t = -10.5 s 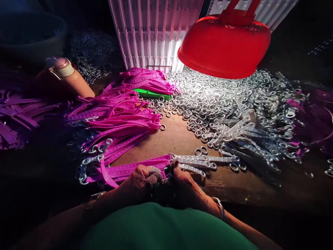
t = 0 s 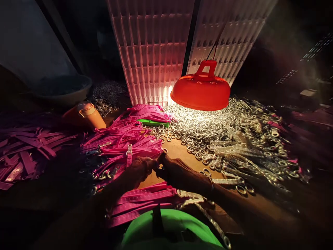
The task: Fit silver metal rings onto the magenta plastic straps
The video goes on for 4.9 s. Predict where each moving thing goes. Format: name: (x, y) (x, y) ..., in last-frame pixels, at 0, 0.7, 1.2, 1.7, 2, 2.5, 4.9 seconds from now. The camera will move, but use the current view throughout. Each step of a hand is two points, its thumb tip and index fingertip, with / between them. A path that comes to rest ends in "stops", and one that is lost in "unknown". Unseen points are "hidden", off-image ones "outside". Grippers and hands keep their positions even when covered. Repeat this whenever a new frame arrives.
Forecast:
magenta strap with silver link: (129, 160) (130, 193) (130, 194) (132, 184) (132, 185) (128, 195) (146, 195)
silver metal ring: (160, 167) (168, 202) hidden hidden hidden hidden hidden
left hand: (158, 161)/(153, 170) (164, 200)/(157, 221) (164, 205)/(158, 218) (163, 187)/(163, 199) (164, 192)/(155, 204) (165, 197)/(160, 213) (133, 197)/(126, 206)
right hand: (159, 171)/(158, 167) (166, 214)/(165, 202) (165, 224)/(167, 215) (167, 201)/(159, 190) (168, 203)/(162, 199) (165, 207)/(168, 207) (169, 182)/(172, 188)

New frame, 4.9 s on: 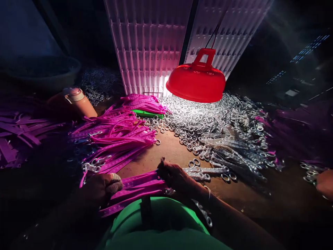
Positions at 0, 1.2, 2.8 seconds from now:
left hand: (123, 184)/(116, 193) (160, 169)/(156, 176) (157, 192)/(150, 213)
right hand: (160, 170)/(162, 175) (158, 166)/(159, 166) (156, 206)/(162, 207)

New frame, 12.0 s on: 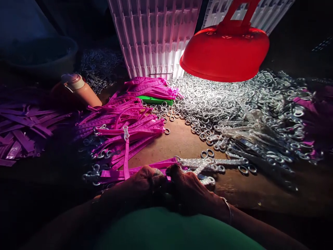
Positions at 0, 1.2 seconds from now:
left hand: (168, 175)/(158, 190) (167, 169)/(159, 177)

